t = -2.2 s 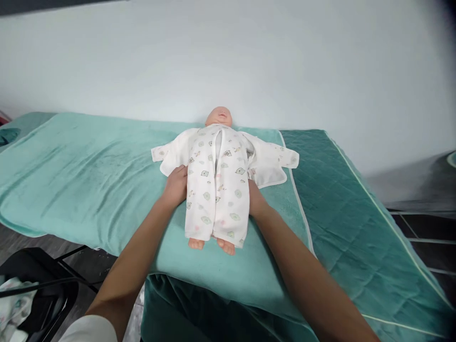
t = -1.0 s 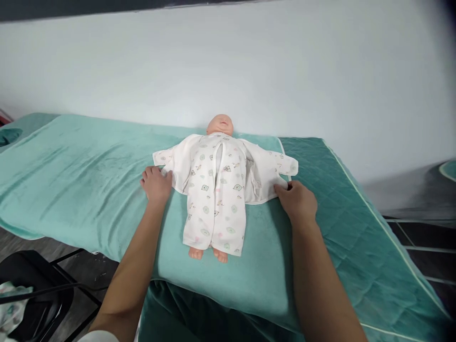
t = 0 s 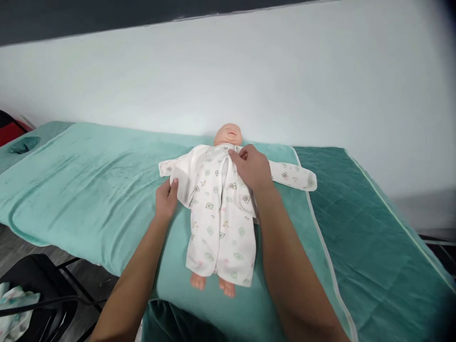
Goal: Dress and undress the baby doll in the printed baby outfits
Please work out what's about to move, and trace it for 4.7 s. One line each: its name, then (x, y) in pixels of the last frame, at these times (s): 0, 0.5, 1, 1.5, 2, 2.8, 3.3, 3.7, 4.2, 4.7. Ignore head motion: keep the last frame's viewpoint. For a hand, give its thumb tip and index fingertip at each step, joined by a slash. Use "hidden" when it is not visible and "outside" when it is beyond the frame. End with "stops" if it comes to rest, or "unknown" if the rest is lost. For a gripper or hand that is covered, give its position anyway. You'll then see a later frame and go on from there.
white printed baby shirt: (239, 185) (225, 172) (225, 179) (229, 180) (228, 178) (229, 178) (228, 178) (229, 179) (226, 179) (225, 180)
left hand: (175, 179)/(171, 193) (233, 208)/(245, 191) (215, 155)/(221, 149) (224, 147)/(230, 144) (224, 144)/(225, 147) (230, 145)/(228, 146) (224, 148)/(232, 146) (223, 148)/(230, 148) (220, 153)/(228, 152) (223, 159)/(225, 158)
right hand: (232, 151)/(241, 159) (237, 154)/(242, 158) (240, 154)/(237, 151) (241, 152)/(235, 150) (232, 145)/(226, 143) (230, 151)/(229, 150) (234, 152)/(230, 153) (240, 152)/(229, 152) (231, 159)/(222, 152) (233, 170)/(235, 163)

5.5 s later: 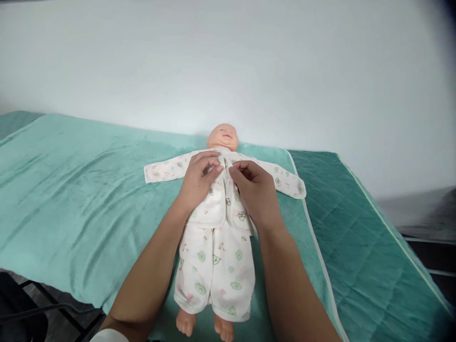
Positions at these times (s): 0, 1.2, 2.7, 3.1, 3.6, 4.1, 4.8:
white printed baby shirt: (223, 190) (221, 191) (221, 188) (221, 188) (222, 188) (223, 187) (220, 177)
left hand: (222, 167)/(221, 170) (221, 168)/(222, 171) (218, 162)/(227, 151) (218, 162)/(227, 153) (219, 160)/(232, 155) (216, 161)/(226, 152) (219, 185)/(220, 188)
right hand: (231, 169)/(230, 171) (226, 173)/(226, 167) (226, 165)/(221, 157) (224, 165)/(221, 157) (227, 160)/(221, 152) (238, 163)/(232, 157) (222, 196)/(232, 198)

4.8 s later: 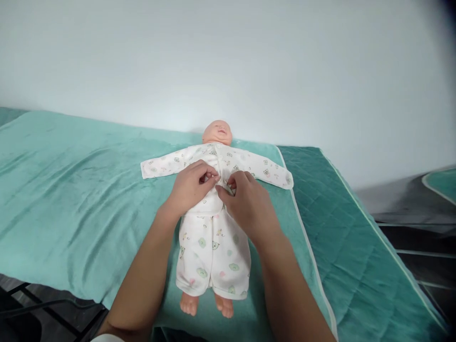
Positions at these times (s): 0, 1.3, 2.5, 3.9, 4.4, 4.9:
left hand: (216, 177)/(217, 180) (220, 180)/(217, 182) (219, 182)/(219, 185) (216, 184)/(219, 181) (215, 179)/(216, 184) (218, 178)/(212, 189)
right hand: (219, 187)/(228, 188) (226, 174)/(225, 185) (224, 174)/(225, 182) (223, 177)/(224, 179) (231, 176)/(231, 176) (230, 176)/(230, 175)

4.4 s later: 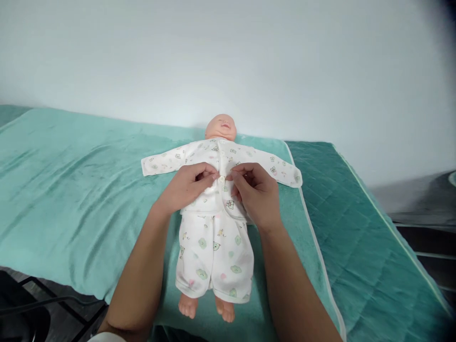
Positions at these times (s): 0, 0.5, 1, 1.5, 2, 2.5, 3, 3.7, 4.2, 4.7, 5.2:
left hand: (216, 177)/(218, 183) (219, 176)/(213, 187) (200, 161)/(202, 166) (168, 173)/(163, 158) (143, 171)/(144, 154) (141, 174)/(139, 156) (169, 218)/(169, 205) (182, 210)/(186, 205) (173, 237)/(174, 232) (181, 290)/(185, 290) (170, 288)/(172, 284)
right hand: (234, 173)/(234, 174) (233, 173)/(232, 173) (237, 171)/(233, 167) (230, 221)/(243, 187) (278, 185)/(290, 169) (289, 187)/(291, 178) (250, 224)/(252, 210) (246, 225)/(250, 231) (245, 268)/(250, 262) (211, 295)/(203, 298) (249, 314)/(251, 295)

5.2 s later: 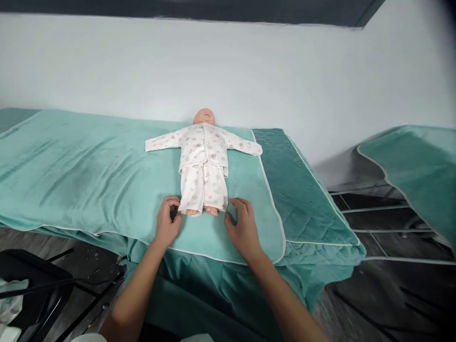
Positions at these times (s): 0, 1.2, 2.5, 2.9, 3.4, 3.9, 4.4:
white baby clothes with teal print: (11, 298) (11, 298) outside (14, 289) (106, 222) (195, 193) (280, 162)
left hand: (178, 212)/(180, 206) (199, 205)/(203, 201) (2, 306)/outside unknown
right hand: (227, 213)/(226, 201) (217, 211)/(215, 210) unknown

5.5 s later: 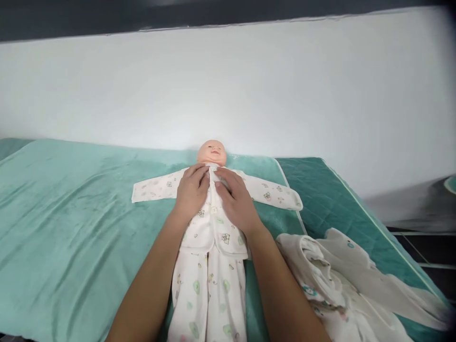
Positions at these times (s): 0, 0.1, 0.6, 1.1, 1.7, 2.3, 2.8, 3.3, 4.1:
left hand: (208, 175)/(215, 169) (207, 175)/(215, 169) (206, 175)/(215, 168) (209, 183)/(217, 179) (209, 190)/(214, 183) (208, 192)/(219, 186) (212, 200)/(213, 203) (213, 211)/(213, 216) (214, 212)/(215, 214)
right hand: (218, 183)/(213, 174) (218, 183)/(211, 173) (217, 183)/(209, 174) (224, 184)/(220, 185) (219, 198)/(210, 190) (216, 200)/(213, 181) (222, 199)/(221, 202) (217, 205)/(218, 211) (215, 205)/(215, 214)

